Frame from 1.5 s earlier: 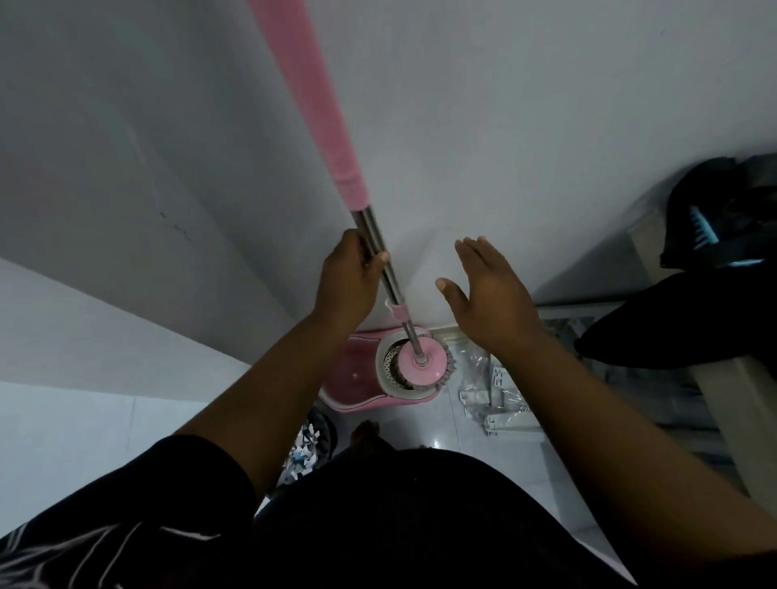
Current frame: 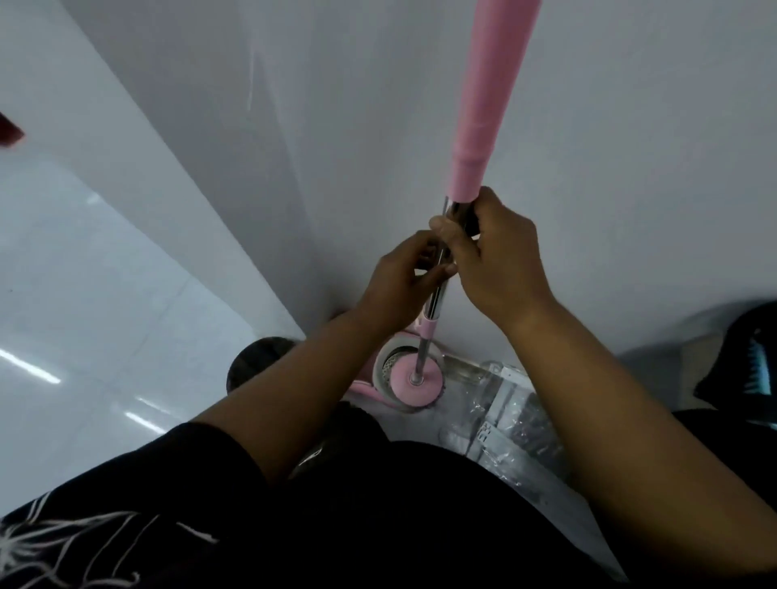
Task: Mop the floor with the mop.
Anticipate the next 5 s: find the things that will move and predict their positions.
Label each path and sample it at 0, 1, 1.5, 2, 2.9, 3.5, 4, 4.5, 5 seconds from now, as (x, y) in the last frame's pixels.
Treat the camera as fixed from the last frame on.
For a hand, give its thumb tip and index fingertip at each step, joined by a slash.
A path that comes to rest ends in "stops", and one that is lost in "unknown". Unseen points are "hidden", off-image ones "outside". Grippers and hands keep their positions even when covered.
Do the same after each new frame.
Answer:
pink spin mop: (450, 237) outside outside outside outside outside outside outside outside
left hand: (451, 265)/(448, 242) outside outside outside outside outside outside outside outside
right hand: (436, 215)/(450, 216) outside outside outside outside outside outside outside outside

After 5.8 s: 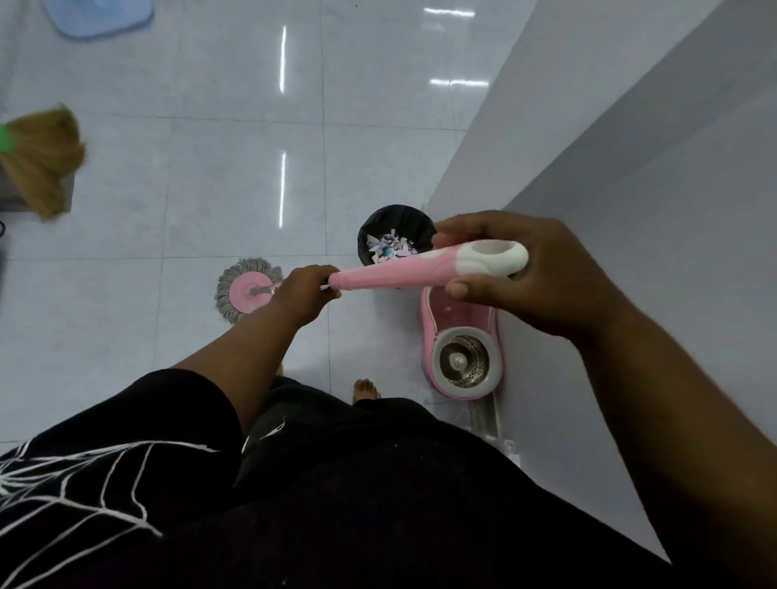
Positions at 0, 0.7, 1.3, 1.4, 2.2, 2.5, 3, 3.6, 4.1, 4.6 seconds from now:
pink spin mop: (328, 284) (337, 307) (176, 268) (147, 262) (62, 256) (148, 249) (130, 264) outside (27, 334) (124, 347)
left hand: (335, 291)/(339, 284) (347, 312)/(349, 304) (215, 281)/(218, 278) (187, 277)/(190, 272) (116, 273)/(99, 257) (198, 260)/(174, 243) (181, 270)/(160, 260) (17, 328)/outside (95, 331)/(69, 320) (179, 334)/(152, 327)
right hand: (443, 287)/(438, 232) (493, 327)/(435, 304) (254, 253)/(220, 244) (231, 246)/(188, 233) (138, 258)/(102, 242) (231, 230)/(185, 218) (224, 243)/(168, 236) outside (79, 319)/(35, 313) (204, 314)/(151, 318)

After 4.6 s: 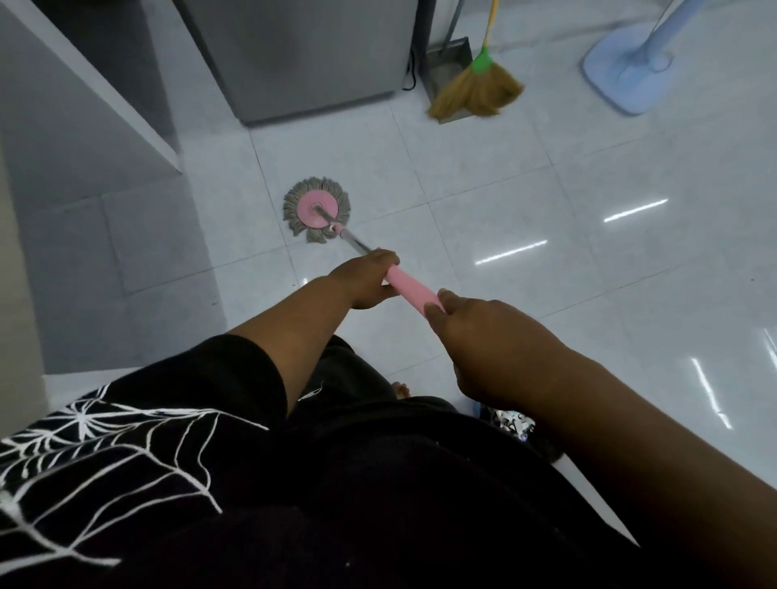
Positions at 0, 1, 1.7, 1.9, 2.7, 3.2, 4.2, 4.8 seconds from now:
pink spin mop: (386, 268) (252, 140) (287, 248) (268, 236) (101, 50) (120, 34) outside outside
left hand: (399, 289)/(396, 263) (275, 176)/(274, 152) (315, 269)/(310, 245) (300, 256)/(296, 231) (157, 102)/(156, 77) (176, 90)/(173, 73) outside (147, 6)/outside
right hand: (454, 352)/(433, 304) (279, 177)/(269, 152) (341, 311)/(318, 277) (315, 290)/(298, 266) (90, 49)/(89, 38) (116, 30)/(104, 4) outside outside

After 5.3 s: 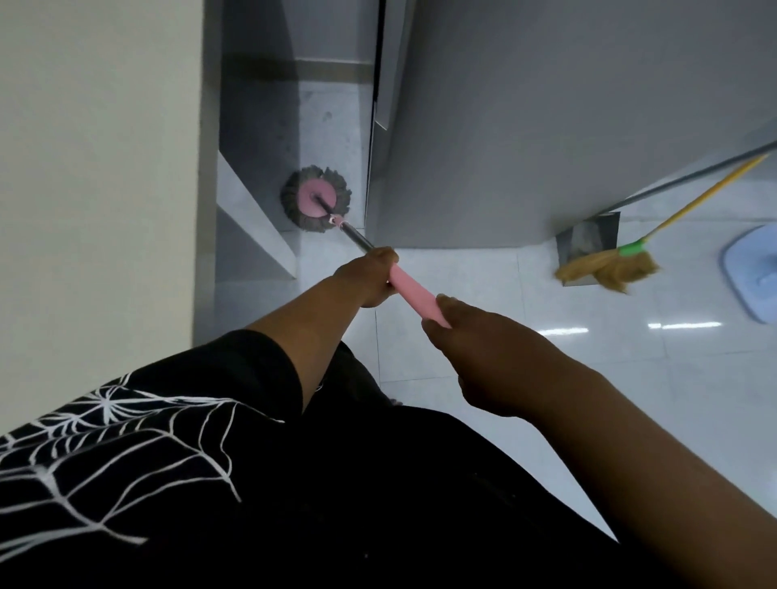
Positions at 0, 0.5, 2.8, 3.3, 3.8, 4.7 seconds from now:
pink spin mop: (388, 267) (318, 141) (314, 96) (314, 172) (409, 304) (374, 313)
left hand: (396, 286)/(393, 259) (329, 164)/(330, 143) (333, 105)/(334, 112) (324, 199)/(318, 181) (417, 313)/(409, 293) (382, 326)/(381, 290)
right hand: (460, 356)/(429, 320) (357, 185)/(344, 151) (339, 146)/(328, 126) (369, 218)/(353, 200) (502, 392)/(468, 369) (433, 420)/(413, 363)

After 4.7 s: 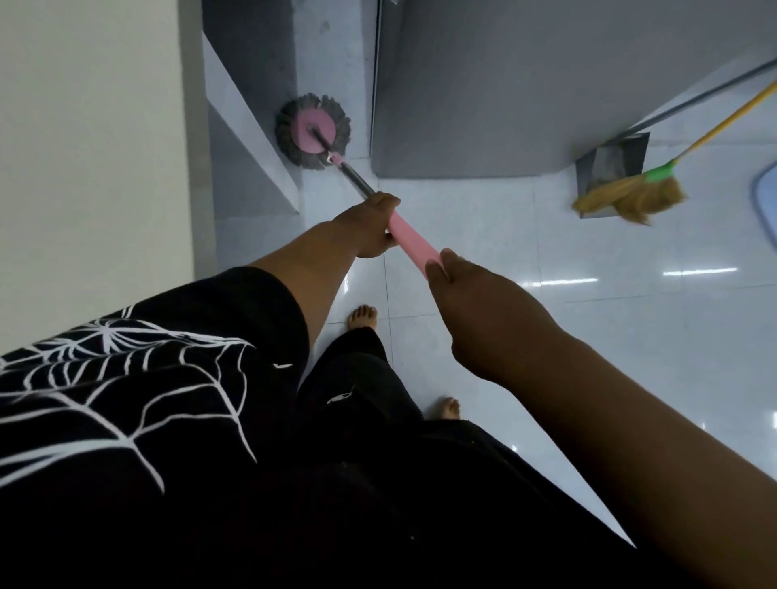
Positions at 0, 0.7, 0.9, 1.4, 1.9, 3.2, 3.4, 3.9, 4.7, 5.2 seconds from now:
pink spin mop: (388, 215) (486, 419) (456, 431) (378, 424) (317, 366) (451, 395) (362, 382) (338, 370) (561, 405) (400, 430)
left hand: (396, 239)/(394, 200) (483, 397)/(470, 370) (455, 406)/(444, 381) (388, 399)/(373, 377) (329, 359)/(311, 335) (448, 366)/(423, 352) (369, 361)/(347, 348) (349, 355)/(324, 341) (540, 372)/(513, 363) (400, 394)/(378, 387)
right hand: (456, 315)/(435, 257) (626, 553)/(569, 494) (592, 571)/(535, 517) (507, 525)/(455, 489) (417, 431)/(378, 402) (612, 425)/(552, 414) (485, 408)/(442, 397) (449, 396)/(402, 381) (749, 405)/(672, 409) (531, 429)/(478, 434)

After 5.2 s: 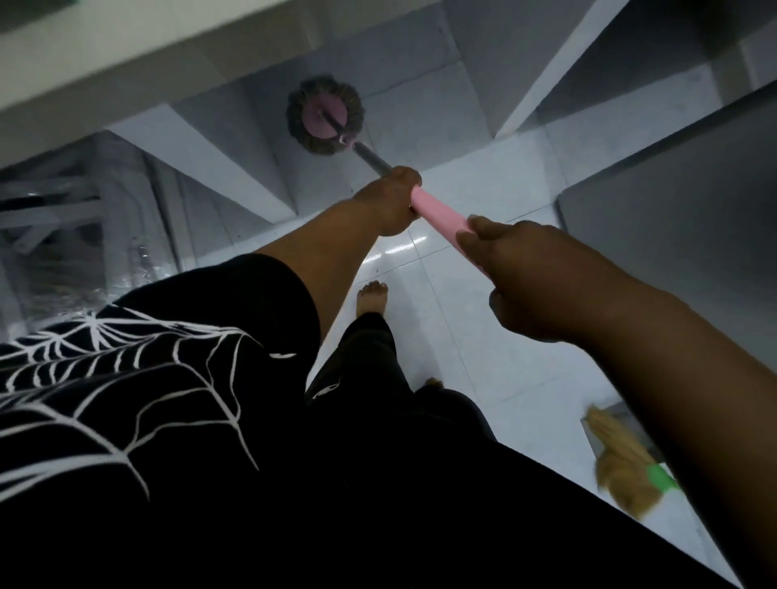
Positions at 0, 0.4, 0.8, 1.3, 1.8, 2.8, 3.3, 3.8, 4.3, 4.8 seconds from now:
pink spin mop: (409, 191) (371, 154) (425, 281) (428, 352) (341, 186) (431, 405) (423, 520) (281, 479) (169, 409) (212, 492)
left hand: (418, 212)/(417, 188) (379, 181)/(376, 154) (429, 290)/(424, 259) (439, 345)/(433, 312) (362, 209)/(359, 184) (434, 394)/(436, 358) (433, 479)/(424, 450) (316, 446)/(312, 423) (217, 384)/(218, 363) (254, 455)/(255, 425)
right hand: (498, 279)/(465, 235) (426, 231)/(410, 187) (522, 394)/(486, 344) (544, 496)/(495, 435) (409, 267)/(384, 223) (537, 553)/(494, 495) outside outside/(325, 580) (199, 536)/(187, 495) outside

